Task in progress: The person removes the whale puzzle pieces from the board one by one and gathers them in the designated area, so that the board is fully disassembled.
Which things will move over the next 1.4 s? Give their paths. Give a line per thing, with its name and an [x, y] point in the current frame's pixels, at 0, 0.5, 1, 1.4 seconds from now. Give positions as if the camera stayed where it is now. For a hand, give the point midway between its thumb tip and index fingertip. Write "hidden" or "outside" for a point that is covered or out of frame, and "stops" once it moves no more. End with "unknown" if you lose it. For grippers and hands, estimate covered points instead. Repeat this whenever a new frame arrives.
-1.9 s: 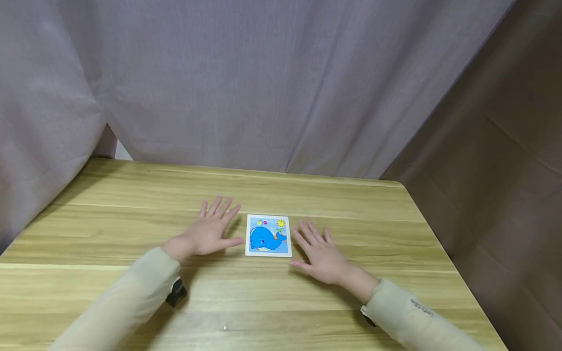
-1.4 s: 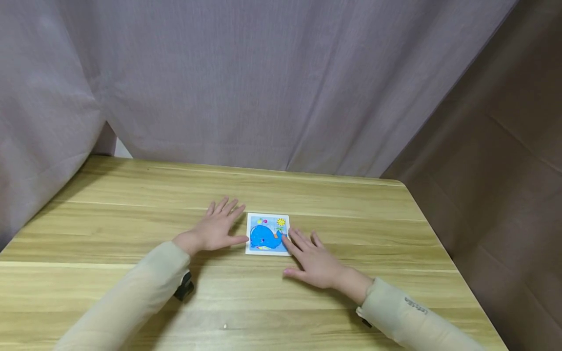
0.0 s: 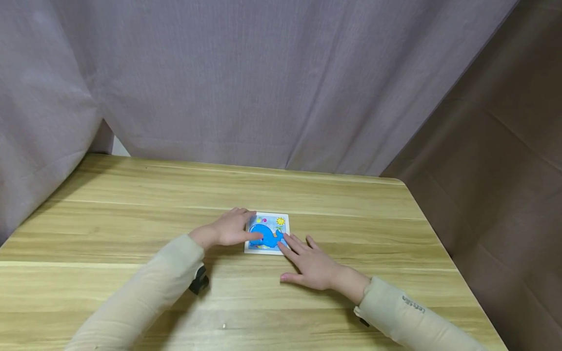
left hand: [269, 222] [268, 215] [266, 211] [266, 211]

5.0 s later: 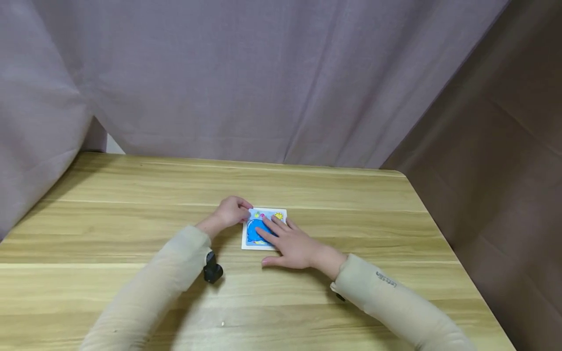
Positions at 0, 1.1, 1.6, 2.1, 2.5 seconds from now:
pale blue corner puzzle piece: [254, 215] [220, 202] [197, 208] stops
left hand: [260, 212] [226, 199] [204, 204] stops

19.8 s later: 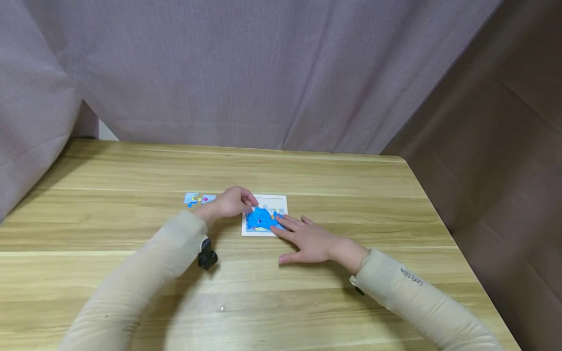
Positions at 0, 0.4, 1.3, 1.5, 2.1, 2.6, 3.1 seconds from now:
blue whale head puzzle piece: [252, 215] [252, 215] [253, 214] [253, 214] [248, 199] [225, 200] hidden
left hand: [264, 208] [264, 209] [264, 208] [264, 208] [257, 193] [234, 195] unknown
right hand: [283, 241] [278, 238] [270, 244] [270, 244] unknown

